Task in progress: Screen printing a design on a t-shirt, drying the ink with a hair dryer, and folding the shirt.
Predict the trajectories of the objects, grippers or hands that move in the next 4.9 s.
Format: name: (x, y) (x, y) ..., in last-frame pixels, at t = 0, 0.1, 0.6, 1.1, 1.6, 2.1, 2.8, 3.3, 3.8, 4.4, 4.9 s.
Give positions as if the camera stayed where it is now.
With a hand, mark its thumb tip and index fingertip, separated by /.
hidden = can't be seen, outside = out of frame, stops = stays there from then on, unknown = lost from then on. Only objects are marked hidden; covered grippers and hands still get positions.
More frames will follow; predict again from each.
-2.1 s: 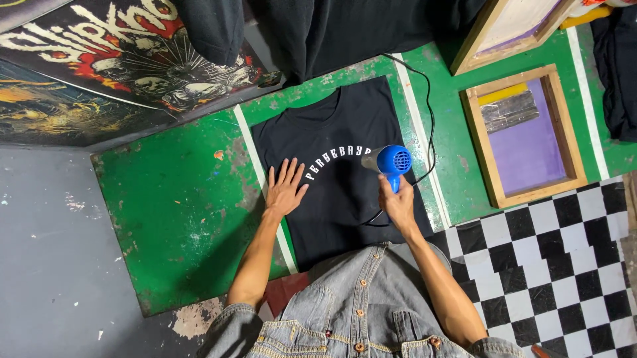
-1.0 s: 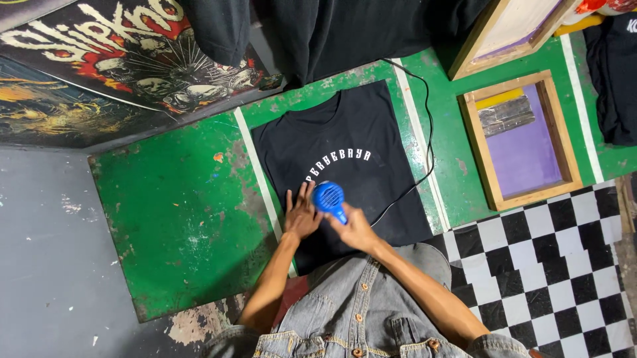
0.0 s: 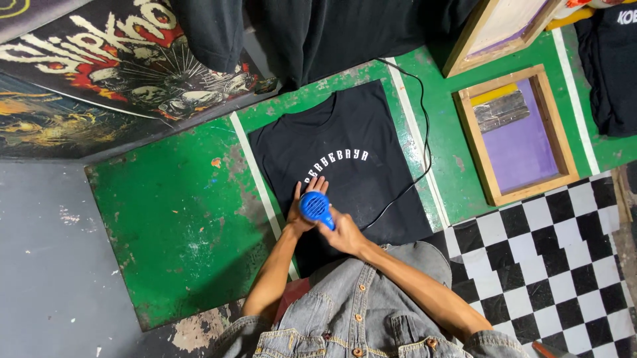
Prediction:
blue hair dryer: (316, 208) (334, 190) (355, 177) (368, 169) (360, 181) (398, 165) (366, 176) (367, 179) (399, 166) (347, 185) (400, 170)
left hand: (327, 204)/(327, 181) (323, 200)/(322, 177) (326, 198)/(321, 178) (325, 193)/(325, 170) (342, 202)/(344, 181) (326, 183)/(328, 160) (343, 187)/(343, 166) (349, 191)/(348, 165) (340, 175)/(341, 152) (360, 190)/(370, 173) (356, 183)/(358, 159)
right hand: (319, 221)/(325, 223) (331, 205)/(337, 209) (350, 192)/(355, 197) (360, 184)/(363, 187) (355, 197)/(359, 199) (386, 180)/(388, 184) (360, 188)/(366, 191) (359, 193)/(364, 195) (386, 179)/(389, 186) (343, 198)/(351, 202) (388, 184)/(393, 186)

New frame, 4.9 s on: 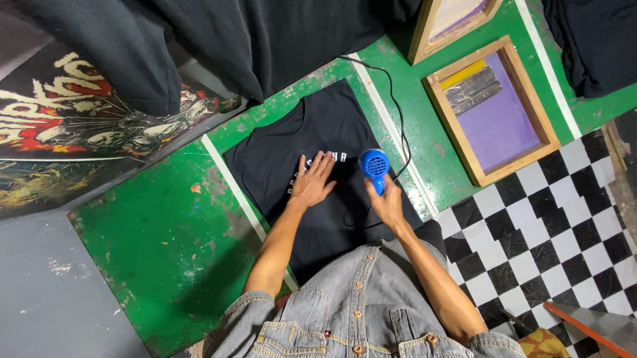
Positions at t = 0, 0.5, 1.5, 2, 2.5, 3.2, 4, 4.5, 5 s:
blue hair dryer: (374, 166) (336, 189) (370, 189) (346, 194) (372, 169) (334, 205) (322, 204) (372, 168) (323, 211)
left hand: (336, 184)/(334, 159) (347, 185)/(354, 169) (335, 184)/(338, 161) (332, 186)/(336, 169) (338, 179)/(330, 156) (348, 197)/(351, 172) (338, 181)/(349, 166) (325, 175)/(317, 152) (362, 194)/(362, 172)
right hand: (365, 182)/(370, 184) (337, 205)/(344, 200) (367, 207)/(370, 206) (343, 213)/(346, 213) (364, 187)/(369, 193) (329, 220)/(336, 225) (319, 220)/(328, 225) (366, 185)/(371, 190) (323, 227)/(337, 230)

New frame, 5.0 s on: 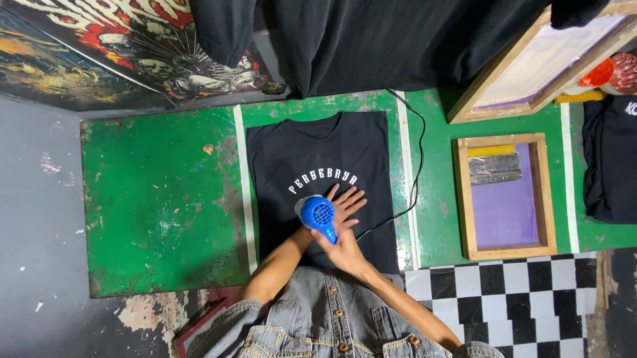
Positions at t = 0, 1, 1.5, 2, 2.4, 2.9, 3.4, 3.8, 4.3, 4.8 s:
blue hair dryer: (317, 215) (297, 212) (388, 201) (291, 207) (348, 198) (321, 196) (340, 197) (366, 196) (323, 194) (365, 195)
left hand: (356, 218)/(365, 198) (348, 221)/(354, 198) (322, 186)/(322, 163) (346, 223)/(351, 199) (318, 189)/(317, 166) (335, 226)/(337, 209) (313, 198)/(313, 175) (319, 203)/(318, 180) (318, 213)/(320, 198) (313, 200)/(312, 178)
right hand: (311, 230)/(322, 238) (290, 231)/(296, 245) (373, 212)/(375, 218) (285, 224)/(292, 230) (339, 215)/(345, 220) (314, 212)/(318, 213) (332, 214)/(338, 219) (355, 212)/(359, 217) (315, 211)/(319, 215) (353, 210)/(356, 215)

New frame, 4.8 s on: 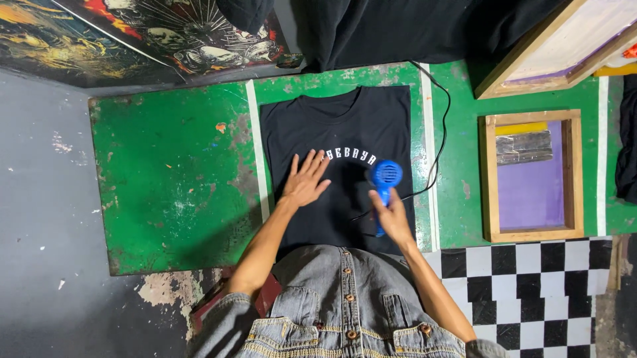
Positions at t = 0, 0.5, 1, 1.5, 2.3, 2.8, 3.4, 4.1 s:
blue hair dryer: (385, 177) (349, 178) (376, 170) (331, 186) (296, 200) (368, 178) (302, 195) (334, 180)
left hand: (329, 182)/(328, 158) (335, 194)/(329, 180) (324, 186)/(323, 162) (322, 201)/(325, 181) (324, 207)/(326, 188) (304, 185)/(300, 162) (325, 204)/(322, 187) (319, 195)/(323, 176)
right hand: (373, 192)/(375, 198) (341, 195)/(345, 200) (364, 186)/(369, 190) (325, 206)/(330, 208) (298, 220)/(305, 219) (357, 196)/(362, 202) (301, 214)/(308, 219) (327, 200)/(332, 202)

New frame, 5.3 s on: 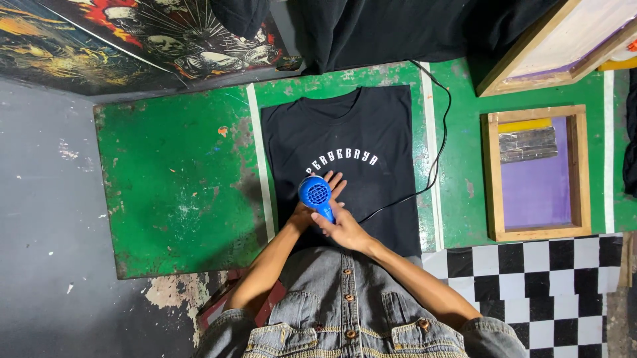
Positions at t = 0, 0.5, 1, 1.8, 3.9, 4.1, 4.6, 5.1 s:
blue hair dryer: (316, 195) (400, 173) (330, 194) (359, 179) (347, 189) (347, 190) (434, 179) (341, 193)
left hand: (333, 195)/(343, 179) (312, 176)/(310, 153) (351, 199)/(358, 181) (349, 192)/(350, 174) (352, 178)/(369, 169) (343, 167)/(367, 166) (350, 170)/(354, 147) (377, 201)/(387, 182)
right hand: (313, 214)/(319, 214) (384, 188)/(386, 193) (325, 213)/(330, 212) (349, 196)/(354, 199) (341, 204)/(346, 209) (342, 208)/(348, 212) (419, 192)/(421, 198) (334, 213)/(340, 216)

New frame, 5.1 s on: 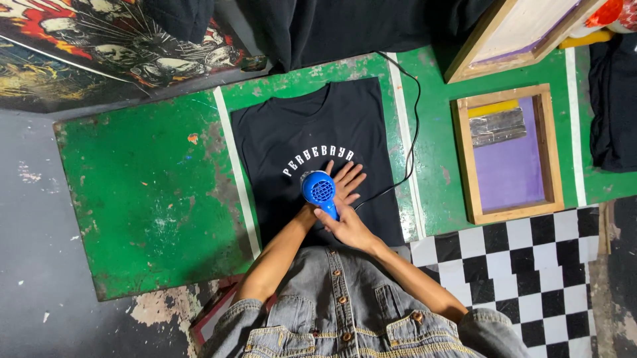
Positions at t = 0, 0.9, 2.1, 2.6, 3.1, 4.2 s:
blue hair dryer: (318, 191) (313, 196) (357, 175) (375, 169) (354, 175) (384, 167)
left hand: (359, 195)/(367, 175) (359, 200)/(368, 180) (340, 181)/(348, 162) (345, 185)/(351, 164) (341, 186)/(344, 160) (317, 170)/(318, 147)
right hand: (314, 212)/(320, 214) (309, 218)/(316, 220) (348, 193)/(353, 196) (362, 184)/(365, 187) (345, 191)/(351, 192) (370, 182)/(373, 187)

